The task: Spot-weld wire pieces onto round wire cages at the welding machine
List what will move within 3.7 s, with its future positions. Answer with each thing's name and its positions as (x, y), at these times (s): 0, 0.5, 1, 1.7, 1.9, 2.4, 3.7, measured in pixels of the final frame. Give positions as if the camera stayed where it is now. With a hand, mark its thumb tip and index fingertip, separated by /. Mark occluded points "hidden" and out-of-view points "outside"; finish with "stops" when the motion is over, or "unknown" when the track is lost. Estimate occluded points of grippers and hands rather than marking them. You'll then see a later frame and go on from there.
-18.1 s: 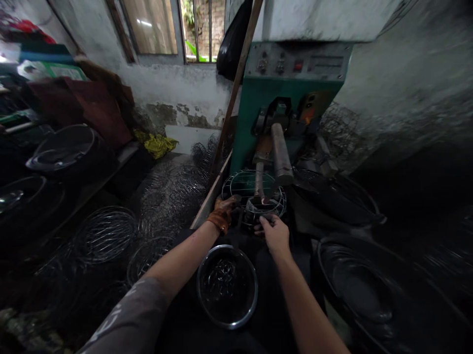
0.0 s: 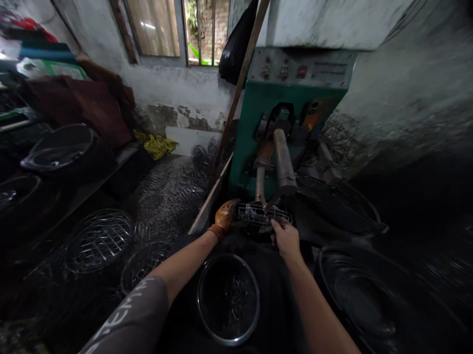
right hand: (270, 217)/(271, 221) (269, 218)/(272, 223) (275, 218)/(279, 225) (280, 222)/(285, 228) (282, 223)/(288, 230) (283, 222)/(288, 229) (277, 221)/(275, 223)

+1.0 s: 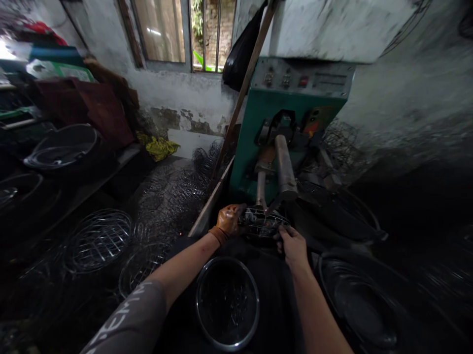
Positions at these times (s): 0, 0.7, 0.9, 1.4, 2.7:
left hand: (246, 228)/(245, 206) (239, 225)/(237, 210) (244, 227)/(244, 208) (245, 226)/(245, 206) (237, 230)/(234, 207)
right hand: (276, 222)/(279, 229) (281, 226)/(285, 232) (283, 227)/(288, 234) (284, 226)/(288, 234) (277, 225)/(275, 227)

